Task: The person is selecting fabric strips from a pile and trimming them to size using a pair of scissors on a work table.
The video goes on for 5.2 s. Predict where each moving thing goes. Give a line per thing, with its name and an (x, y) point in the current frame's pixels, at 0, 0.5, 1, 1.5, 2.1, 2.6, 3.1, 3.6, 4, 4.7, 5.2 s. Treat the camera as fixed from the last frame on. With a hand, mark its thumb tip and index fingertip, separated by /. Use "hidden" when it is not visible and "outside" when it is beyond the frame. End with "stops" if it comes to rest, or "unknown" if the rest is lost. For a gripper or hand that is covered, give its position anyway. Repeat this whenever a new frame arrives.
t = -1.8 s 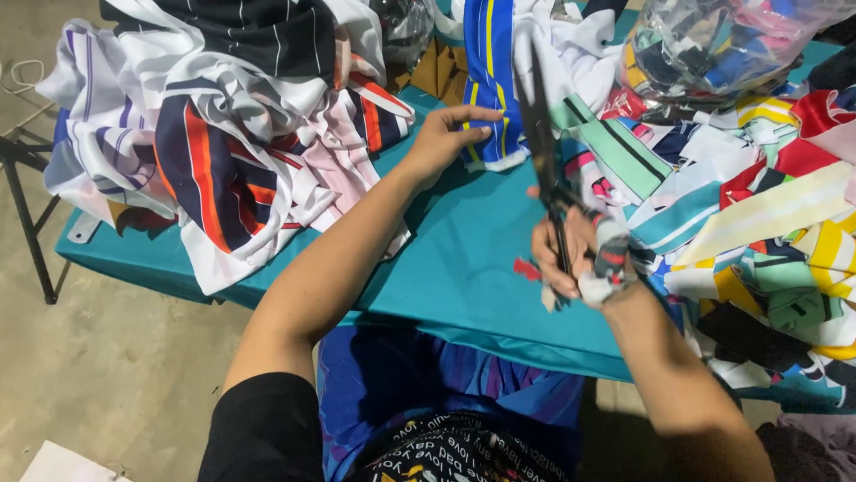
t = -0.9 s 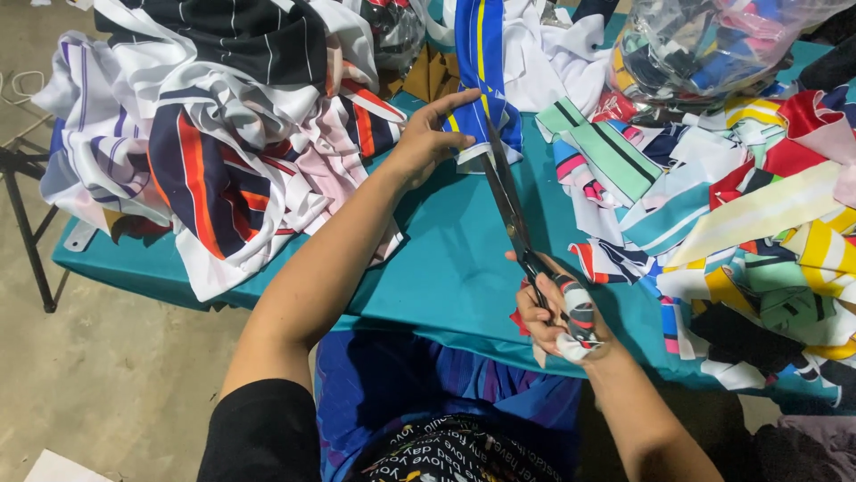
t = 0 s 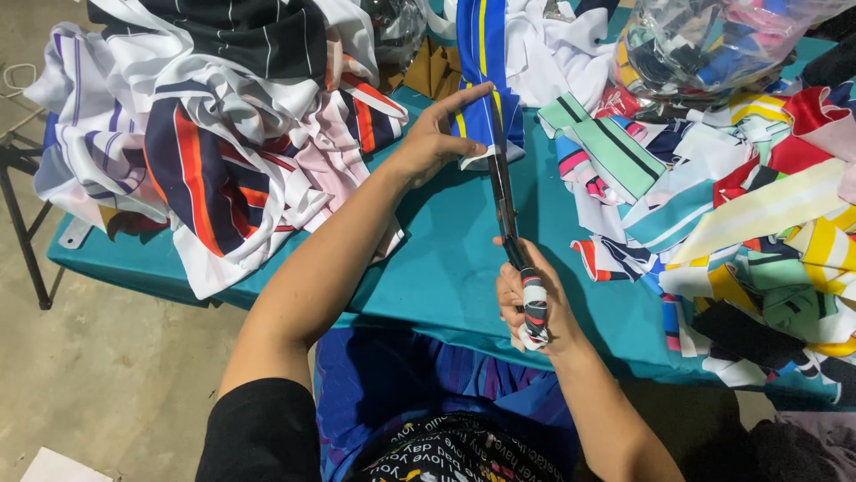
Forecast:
blue fabric strip with yellow stripes: (484, 80) (483, 81) (483, 81) (484, 80) (484, 82) (484, 84) (486, 87) (485, 91) (485, 96) stops
right hand: (503, 268)/(493, 244) (495, 270)/(489, 246) (498, 273)/(490, 251) (499, 265)/(490, 243) (496, 262)/(488, 244) (489, 267)/(488, 242) (495, 263)/(489, 243) (494, 261)/(488, 241) (488, 262)/(486, 239) (492, 258)/(488, 239) (485, 264)/(485, 238)

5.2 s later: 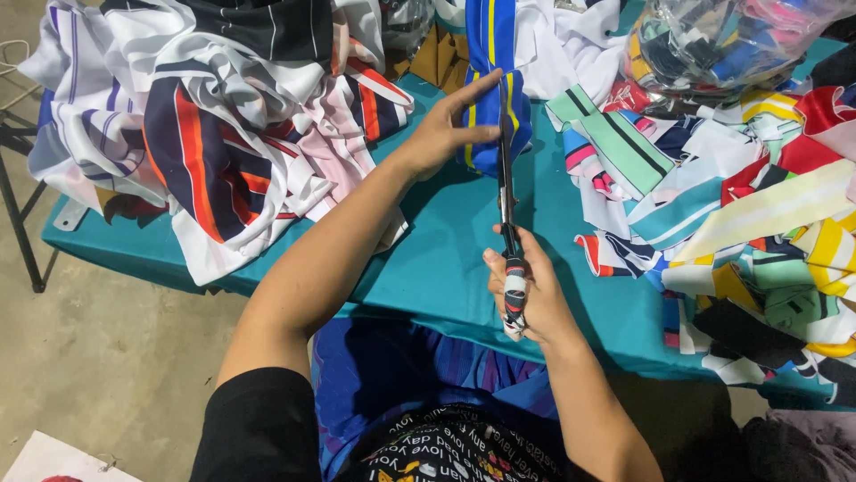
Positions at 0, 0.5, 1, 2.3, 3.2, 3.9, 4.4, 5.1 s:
large black scissors with cloth-wrapped handle: (507, 206) (578, 224) (550, 99) (527, 93) (532, 87) (536, 91) (562, 90) (569, 83)
left hand: (495, 131)/(498, 72) (469, 90)/(489, 90) (489, 144)/(509, 138) (490, 138)/(508, 136) (470, 109)/(492, 92) (469, 119)/(492, 90) (489, 127)/(512, 88) (499, 133)/(518, 122)
right hand: (489, 257)/(489, 231) (553, 279)/(580, 235) (544, 173)/(564, 118) (509, 151)/(518, 97) (494, 152)/(526, 116) (522, 142)/(521, 113) (525, 141)/(544, 119) (526, 142)/(565, 107)

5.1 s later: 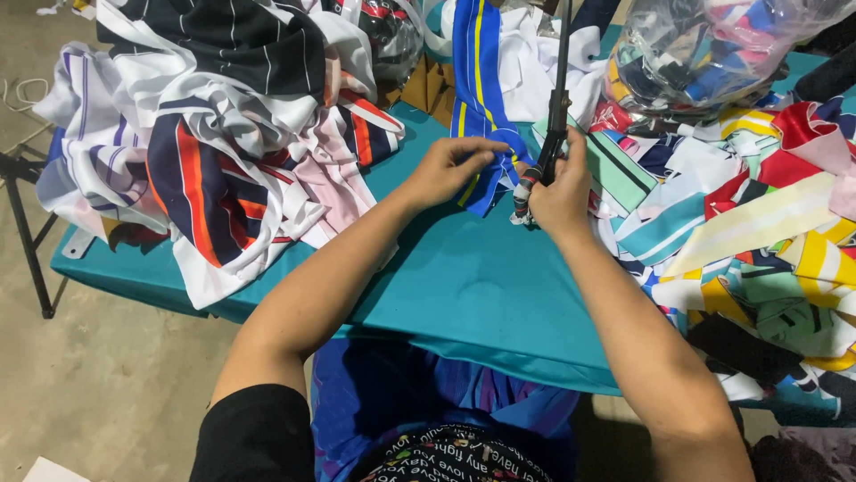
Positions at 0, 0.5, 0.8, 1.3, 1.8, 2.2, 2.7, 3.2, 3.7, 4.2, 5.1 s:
large black scissors with cloth-wrapped handle: (558, 107) (552, 109) (550, 112) (529, 126) (526, 133) (532, 142) (523, 150) (532, 144) (526, 175) (495, 184) (455, 189)
blue fabric strip with yellow stripes: (481, 110) (480, 112) (483, 111) (480, 116) (361, 52) (443, 100) (441, 100) (433, 94) (413, 96) (423, 98) (428, 108)
left hand: (491, 156)/(509, 145) (486, 163)/(509, 133) (461, 142)/(492, 126) (457, 150)/(478, 143) (327, 27)/(333, 22) (454, 130)/(473, 112) (449, 127)/(460, 104) (422, 132)/(453, 142) (410, 99)/(392, 59) (430, 119)/(416, 68) (433, 138)/(424, 76)
right hand: (519, 163)/(555, 129) (516, 167)/(551, 131) (520, 170)/(552, 135) (534, 181)/(512, 153) (535, 167)/(511, 155) (541, 158)/(516, 167) (542, 178)/(513, 176) (547, 170)/(521, 171) (598, 193)/(532, 207) (549, 202)/(494, 214) (467, 232)/(446, 219)

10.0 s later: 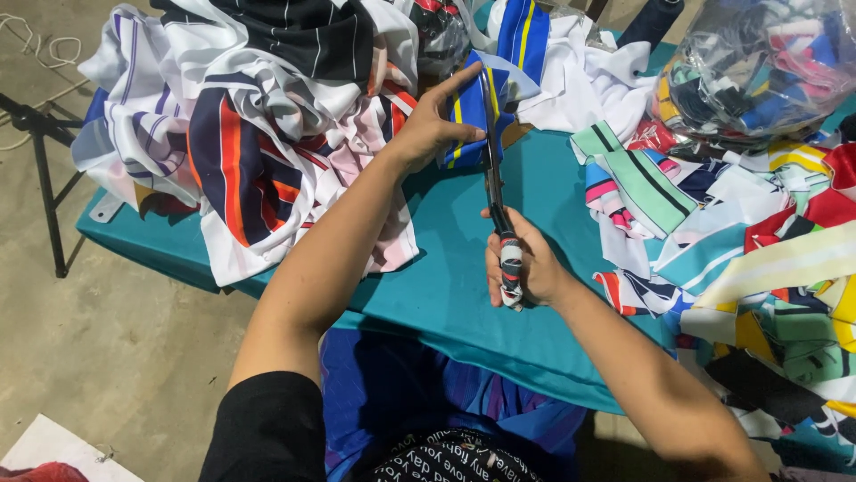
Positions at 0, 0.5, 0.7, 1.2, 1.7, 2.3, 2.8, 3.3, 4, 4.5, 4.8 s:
left hand: (481, 135)/(477, 65) (470, 114)/(466, 59) (477, 129)/(472, 60) (478, 137)/(476, 67) (477, 138)/(475, 65) (467, 109)/(464, 61) (478, 134)/(478, 69) (478, 138)/(477, 68) (468, 103)/(471, 66) (472, 121)/(468, 63) (476, 129)/(470, 63)

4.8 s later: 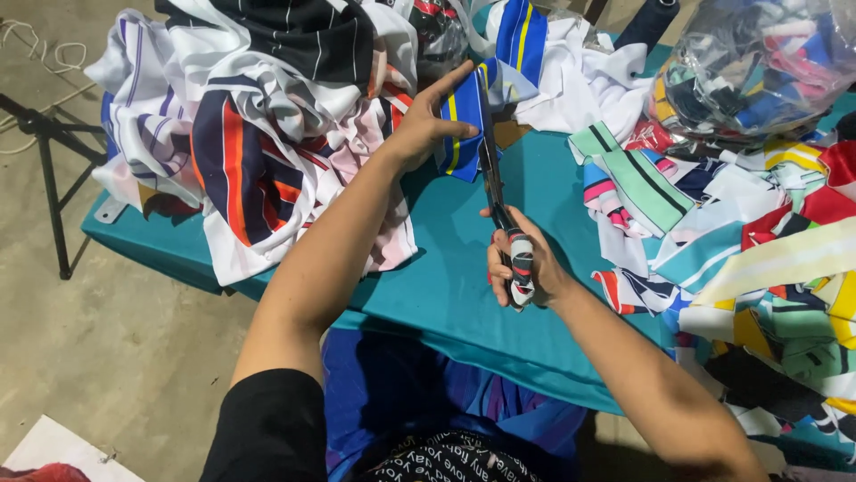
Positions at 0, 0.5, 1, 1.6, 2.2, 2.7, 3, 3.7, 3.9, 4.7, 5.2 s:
large black scissors with cloth-wrapped handle: (492, 186) (493, 185) (494, 186) (498, 185) (499, 182) (501, 180) (500, 181) (524, 200) (602, 203) (627, 114) (592, 155)
blue fabric strip with yellow stripes: (465, 104) (467, 109) (471, 109) (474, 108) (475, 110) (477, 108) (477, 108) (475, 104) (483, 104) (520, 96) (525, 132)
left hand: (475, 130)/(469, 65) (478, 132)/(470, 64) (480, 137)/(471, 68) (484, 140)/(474, 67) (486, 143)/(476, 70) (487, 146)/(480, 71) (489, 147)/(479, 72) (445, 82)/(459, 72) (463, 94)/(474, 82) (509, 182)/(524, 173) (498, 198)/(522, 192)
right hand: (498, 236)/(479, 219) (497, 236)/(480, 218) (495, 236)/(479, 218) (501, 235)/(483, 214) (502, 226)/(483, 212) (511, 235)/(486, 211) (495, 230)/(484, 210) (518, 251)/(525, 216) (583, 270)/(631, 233) (611, 174)/(641, 114) (606, 207)/(614, 181)

